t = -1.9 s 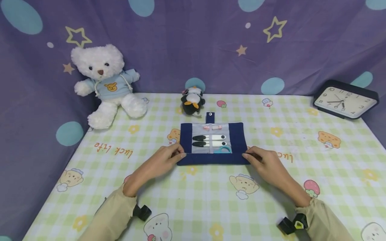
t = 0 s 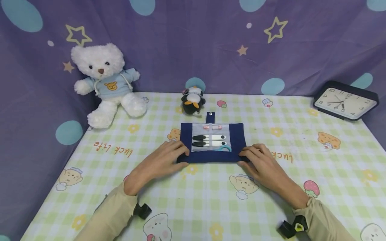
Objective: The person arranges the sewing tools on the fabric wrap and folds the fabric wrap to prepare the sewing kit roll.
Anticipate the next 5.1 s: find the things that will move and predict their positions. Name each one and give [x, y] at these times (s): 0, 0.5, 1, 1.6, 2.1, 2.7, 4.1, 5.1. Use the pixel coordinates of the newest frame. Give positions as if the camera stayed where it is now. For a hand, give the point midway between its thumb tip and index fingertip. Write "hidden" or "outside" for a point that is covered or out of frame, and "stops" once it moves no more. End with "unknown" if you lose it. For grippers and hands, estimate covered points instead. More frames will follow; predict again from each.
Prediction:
navy fabric sewing kit wrap: [213, 143] [213, 141] [212, 138] stops
left hand: [184, 161] [181, 152] [180, 144] [180, 139] [181, 137] [182, 132] [178, 134] [178, 133]
right hand: [234, 159] [235, 154] [236, 147] [237, 142] [237, 140] [236, 134] stops

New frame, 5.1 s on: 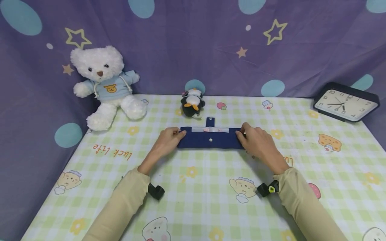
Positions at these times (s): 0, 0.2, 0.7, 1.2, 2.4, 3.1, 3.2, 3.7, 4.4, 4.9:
right hand: [235, 134] [231, 128] [211, 119] [208, 118] [205, 137] [205, 144] [205, 145] [206, 143] [206, 145] [205, 148]

